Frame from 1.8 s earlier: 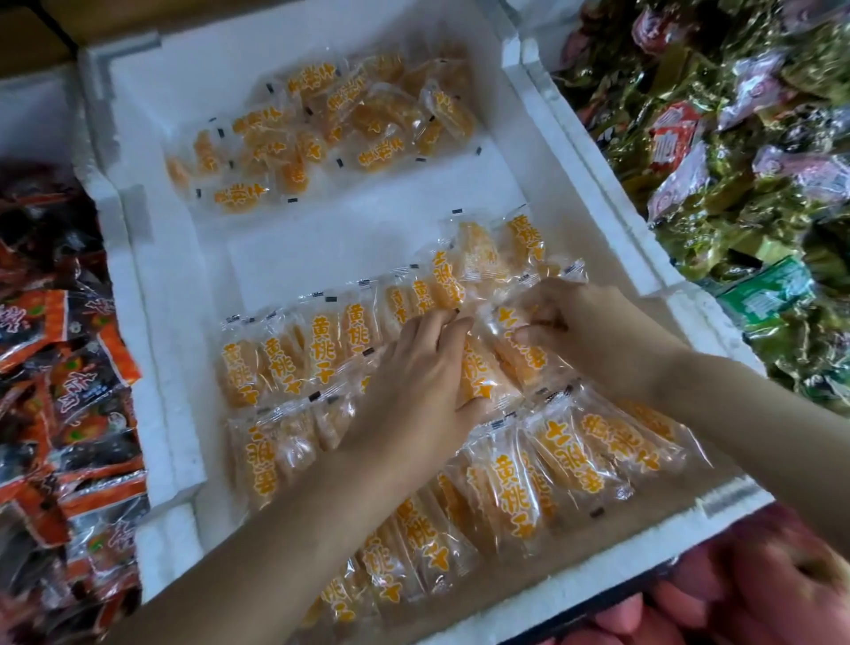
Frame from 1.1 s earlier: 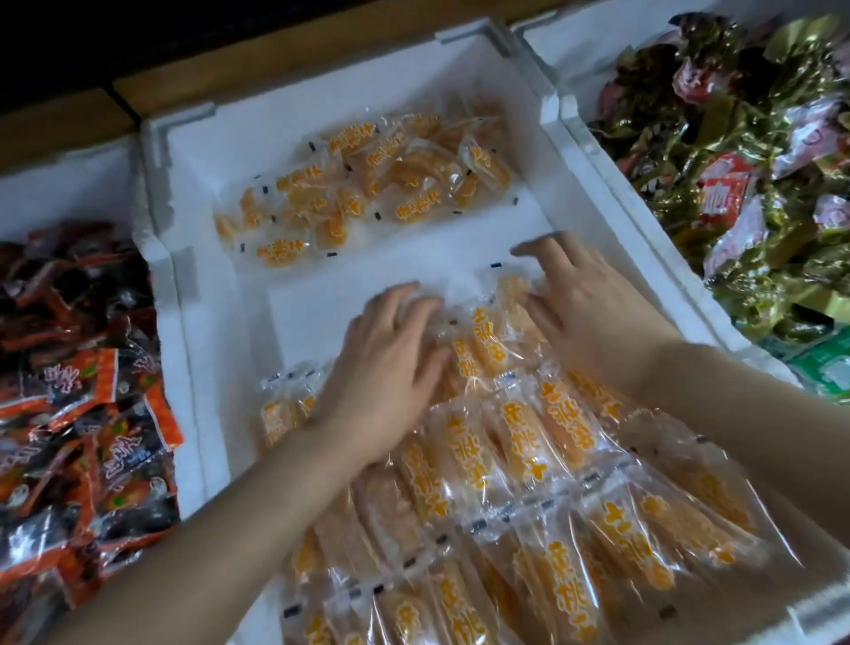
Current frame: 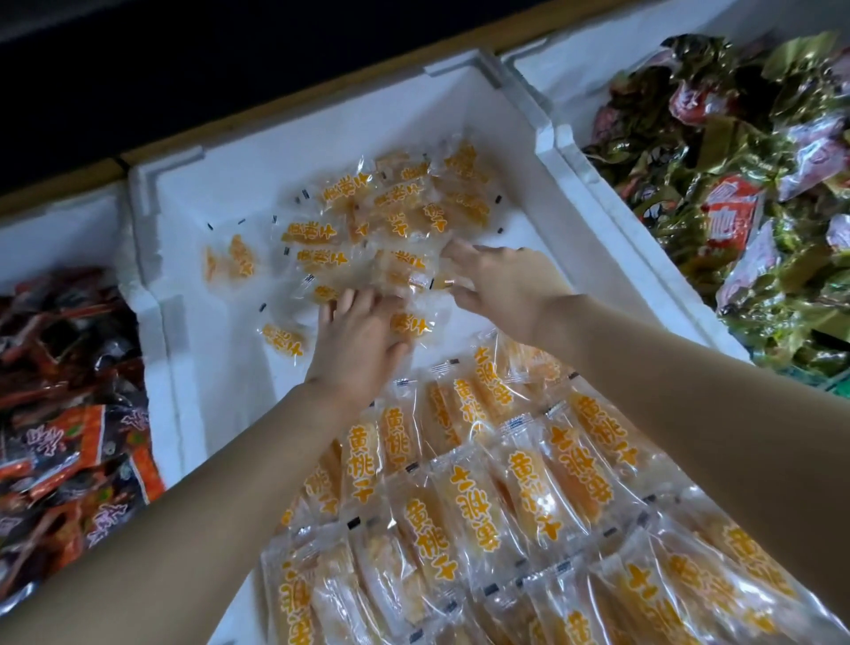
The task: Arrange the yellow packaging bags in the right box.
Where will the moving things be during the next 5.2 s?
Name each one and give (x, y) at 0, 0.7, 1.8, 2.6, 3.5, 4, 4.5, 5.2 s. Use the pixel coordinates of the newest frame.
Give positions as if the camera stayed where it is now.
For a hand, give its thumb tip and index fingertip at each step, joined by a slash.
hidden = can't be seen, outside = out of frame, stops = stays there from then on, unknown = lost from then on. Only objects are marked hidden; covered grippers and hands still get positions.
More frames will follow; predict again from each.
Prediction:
yellow dried peach packet: (409, 323) (329, 372) (197, 417) (201, 456) (335, 481) (351, 448) hidden hidden
yellow dried peach packet: hidden hidden (155, 445) (132, 474) (250, 488) (193, 489) (271, 479) (330, 461)
yellow dried peach packet: hidden (388, 309) (280, 395) (276, 462) (252, 471) (236, 477) stops
left hand: (412, 330)/(401, 293) (290, 379)/(323, 393) (132, 471)/(134, 418) (112, 505)/(132, 471) (259, 541)/(222, 469) (169, 507)/(167, 535) (201, 548)/(211, 507) (316, 494)/(302, 431)
right hand: (453, 275)/(444, 238) (367, 326)/(383, 305) (235, 431)/(273, 380) (265, 427)/(269, 432) (232, 602)/(241, 540) (307, 438)/(327, 413) (246, 437)/(248, 439) (347, 504)/(327, 489)

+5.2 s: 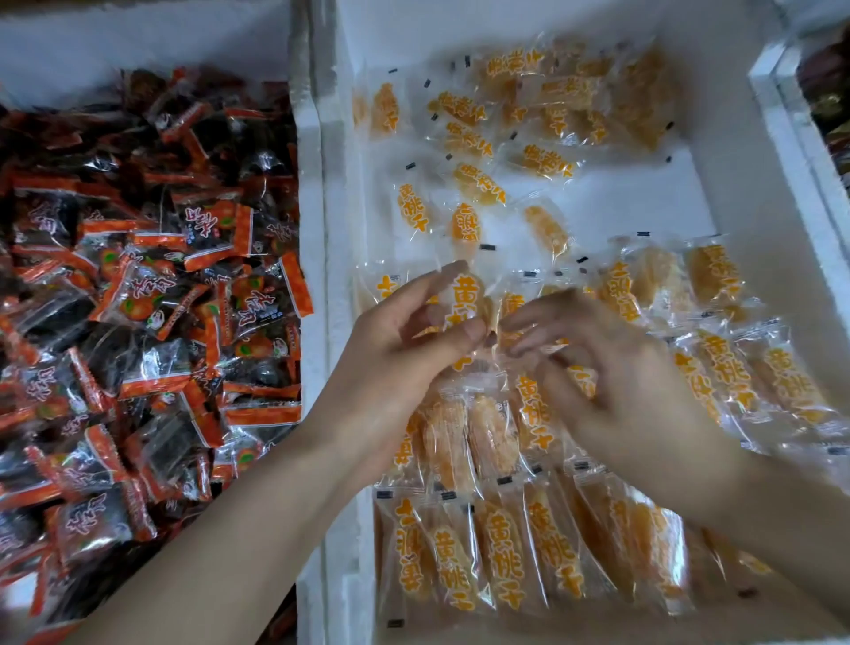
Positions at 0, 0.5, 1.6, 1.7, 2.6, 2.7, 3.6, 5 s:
yellow dried peach packet: (546, 229) (546, 229) (557, 195) (573, 181) (610, 270) (611, 254) (565, 310) (598, 295)
yellow dried peach packet: (465, 226) (465, 226) (481, 217) (485, 210) (516, 228) (503, 228) (510, 271) (547, 314)
yellow dried peach packet: (464, 317) hidden (435, 326) stops
left hand: (487, 325)/(479, 268) (468, 352)/(467, 276) (488, 232)/(459, 192) (493, 213)/(469, 203) (553, 235)/(526, 230) (549, 244)/(528, 236) (507, 271)/(510, 239) (537, 325)/(538, 282)
right hand: (514, 341)/(509, 319) (518, 247)/(528, 237) (558, 199)/(565, 163) (567, 190)/(574, 164) (591, 298)/(591, 249) (636, 275)/(614, 239) (548, 250)/(537, 218) (589, 252)/(567, 238)

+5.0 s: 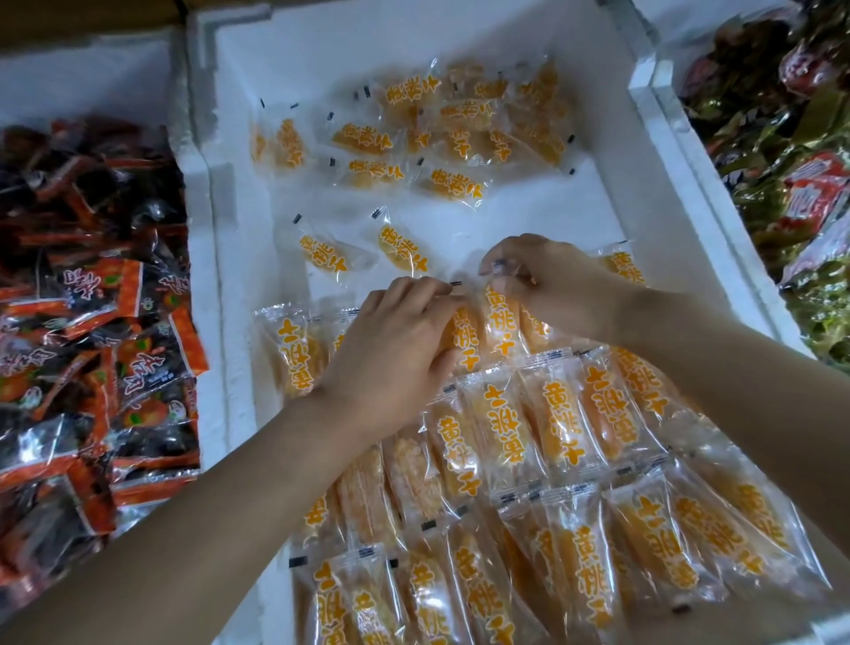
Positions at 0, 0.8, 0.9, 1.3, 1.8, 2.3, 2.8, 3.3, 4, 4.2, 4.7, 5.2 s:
yellow dried peach packet: (323, 253) (380, 222) (391, 216) (433, 194) (609, 219) (641, 269) (645, 261) (609, 285) (624, 290) stops
yellow dried peach packet: (501, 319) (458, 337) stops
yellow dried peach packet: (464, 339) (417, 352) stops
yellow dried peach packet: (402, 249) (405, 216) (412, 183) (621, 224) (660, 270) hidden hidden hidden hidden hidden hidden hidden
yellow dried peach packet: hidden hidden hidden hidden hidden hidden hidden hidden hidden hidden (483, 210) (529, 202)
yellow dried peach packet: hidden hidden hidden hidden hidden hidden hidden hidden hidden hidden (433, 227) (413, 175)
left hand: (451, 354)/(452, 308) (353, 251)/(341, 224) (359, 242)/(342, 219) (469, 193)/(456, 181) (602, 203)/(603, 188) (638, 247)/(646, 212) (653, 206)/(619, 176) (587, 315)/(560, 232) (475, 203)/(473, 150) (456, 212)/(467, 160) (438, 252)/(422, 246) (427, 169)/(426, 186)
right hand: (498, 273)/(478, 260) (408, 224)/(416, 200) (416, 195)/(425, 168) (615, 222)/(631, 187) (679, 266)/(678, 242) (639, 240)/(667, 189) (628, 267)/(664, 208) (619, 255)/(615, 223) (545, 187)/(563, 123) (510, 174)/(542, 82) (493, 216)/(466, 160) (504, 133)/(525, 139)

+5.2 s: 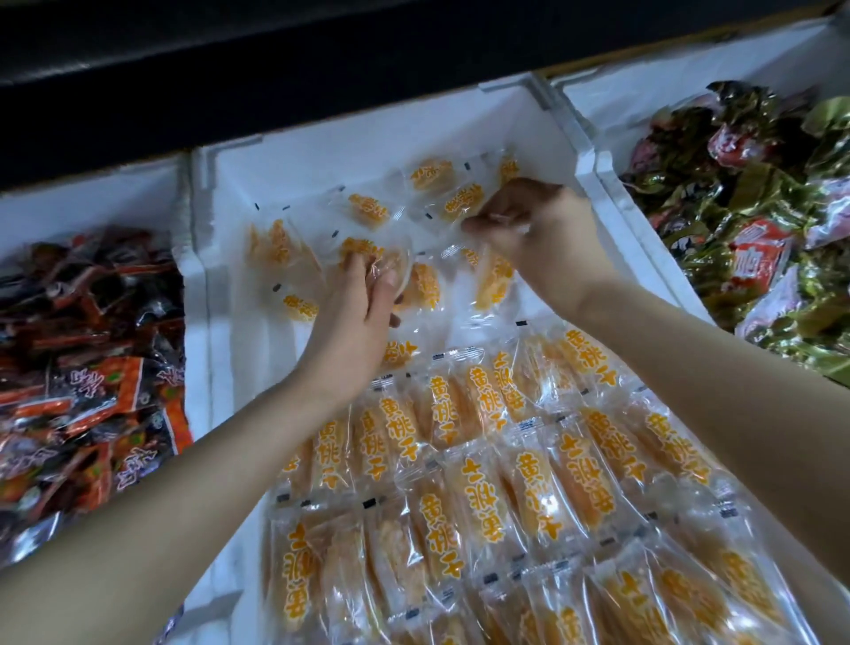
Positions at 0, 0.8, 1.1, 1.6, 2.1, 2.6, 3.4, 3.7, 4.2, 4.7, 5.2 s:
yellow dried peach packet: (494, 279) outside outside hidden hidden hidden outside stops
yellow dried peach packet: (382, 269) (343, 460) (337, 542) outside outside outside outside stops
yellow dried peach packet: (300, 307) (300, 307) (300, 307) (300, 307) (300, 307) (300, 307) (300, 307) (307, 308) (319, 309) (352, 290) (318, 303)
yellow dried peach packet: hidden (434, 297) (434, 297) (434, 297) (434, 297) (434, 297) (434, 297) (434, 297) (424, 279) (384, 307) (348, 297)
left hand: (393, 265)/(394, 279) (350, 483)/(363, 493) (337, 573)/(352, 560) outside/(307, 642) outside outside (276, 486)/(293, 452) (322, 342)/(315, 291) (328, 305)/(295, 277) (394, 272)/(385, 291) (359, 301)/(341, 306)
right hand: (460, 228)/(479, 233) (437, 584)/(405, 561) (416, 589)/(390, 543) outside outside outside (391, 400)/(384, 373) (413, 318)/(425, 246) (419, 277)/(427, 228) (379, 309)/(396, 241) (455, 291)/(470, 242)

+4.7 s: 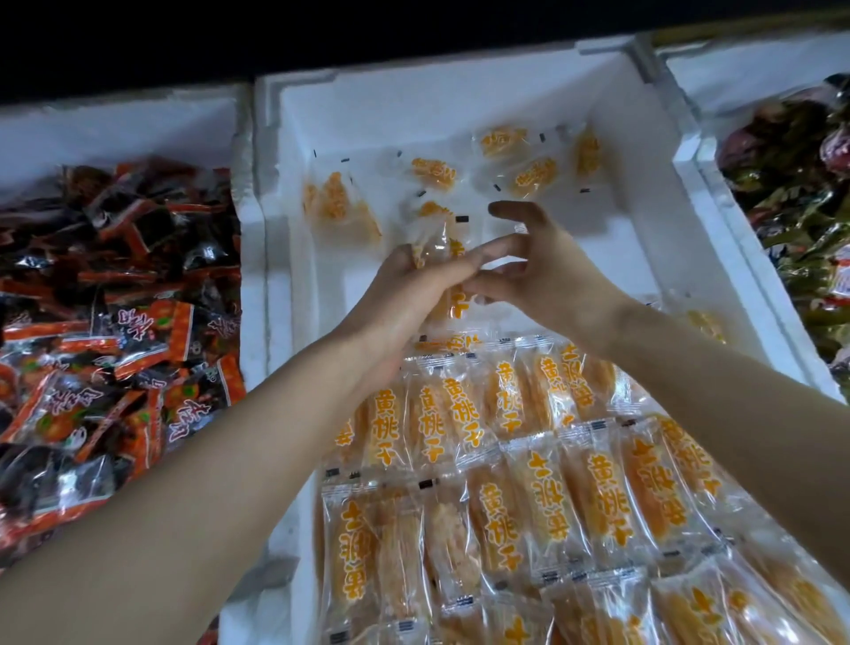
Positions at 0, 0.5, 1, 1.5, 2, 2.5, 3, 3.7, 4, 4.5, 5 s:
yellow dried peach packet: (428, 259) (391, 269) (401, 315) (451, 444) (523, 603) (458, 640) outside outside stops
yellow dried peach packet: (458, 282) (425, 267) (438, 309) (492, 446) (568, 556) outside (656, 641) outside hidden hidden hidden
yellow dried peach packet: hidden (536, 249) (573, 294) outside outside stops
yellow dried peach packet: (451, 271) (451, 271) (451, 271) (451, 271) (451, 271) (451, 271) (451, 271) (451, 271) (450, 262) (506, 258) (536, 254)
yellow dried peach packet: (416, 243) (416, 243) (416, 243) (416, 243) (416, 243) (416, 243) (416, 243) (416, 243) (420, 250) (427, 261) (422, 258)
yellow dried peach packet: (369, 222) (369, 222) (369, 222) (369, 222) (369, 222) (369, 222) (369, 222) (369, 222) (381, 227) (399, 233) hidden
left hand: (481, 246)/(459, 264) (434, 272)/(418, 276) (454, 316)/(437, 315) (519, 450)/(453, 383) (620, 634)/(575, 582) outside/(474, 593) outside/(462, 621) (444, 338)/(426, 303) (405, 234)/(380, 186) (451, 256)/(385, 231) (424, 275)/(417, 280)
right hand: (456, 284)/(477, 211) (519, 272)/(540, 222) (533, 283)/(555, 273) (571, 605)/(552, 575) (583, 589)/(596, 541) (679, 631)/(648, 564) outside/(623, 553) (517, 310)/(512, 262) (425, 267)/(432, 200) (497, 257)/(528, 213) (521, 236)/(534, 209)

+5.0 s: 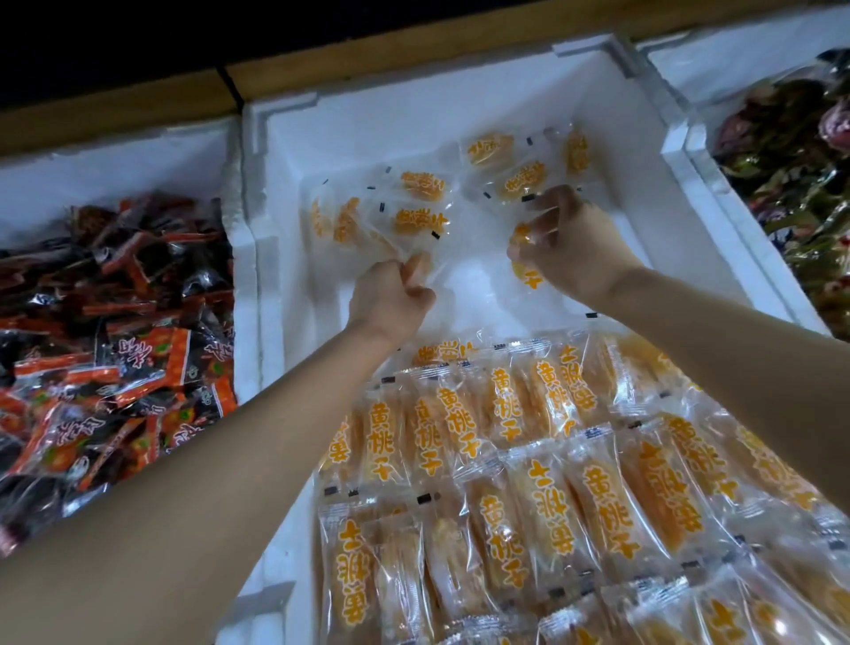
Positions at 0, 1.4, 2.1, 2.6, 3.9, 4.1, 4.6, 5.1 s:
yellow dried peach packet: (526, 257) (404, 283) (341, 575) stops
yellow dried peach packet: (417, 270) (283, 323) (298, 448) (447, 469) (494, 508) (499, 524) (493, 547) (493, 547)
yellow dried peach packet: hidden (254, 318) (272, 439) (369, 503) (438, 525) (429, 532) (422, 551) (422, 551)
yellow dried peach packet: (420, 221) (420, 221) (420, 221) (420, 221) (420, 221) (420, 221) (420, 221) (437, 262)
yellow dried peach packet: (442, 352) (442, 352) (442, 352) (442, 352) (442, 352) (442, 352) (409, 315) (386, 289)
left hand: (418, 286)/(410, 291) (305, 342)/(275, 306) (307, 519)/(295, 436) (335, 507)/(378, 516) (437, 626)/(437, 509) (440, 564)/(426, 481) (408, 286)/(394, 214) (412, 321)/(391, 257)
right hand: (509, 240)/(521, 212) (400, 262)/(422, 258) (351, 492)/(350, 442) (457, 483)/(458, 492) (512, 595)/(479, 495) (502, 537)/(483, 466) (461, 259)/(452, 193) (452, 262)/(443, 235)

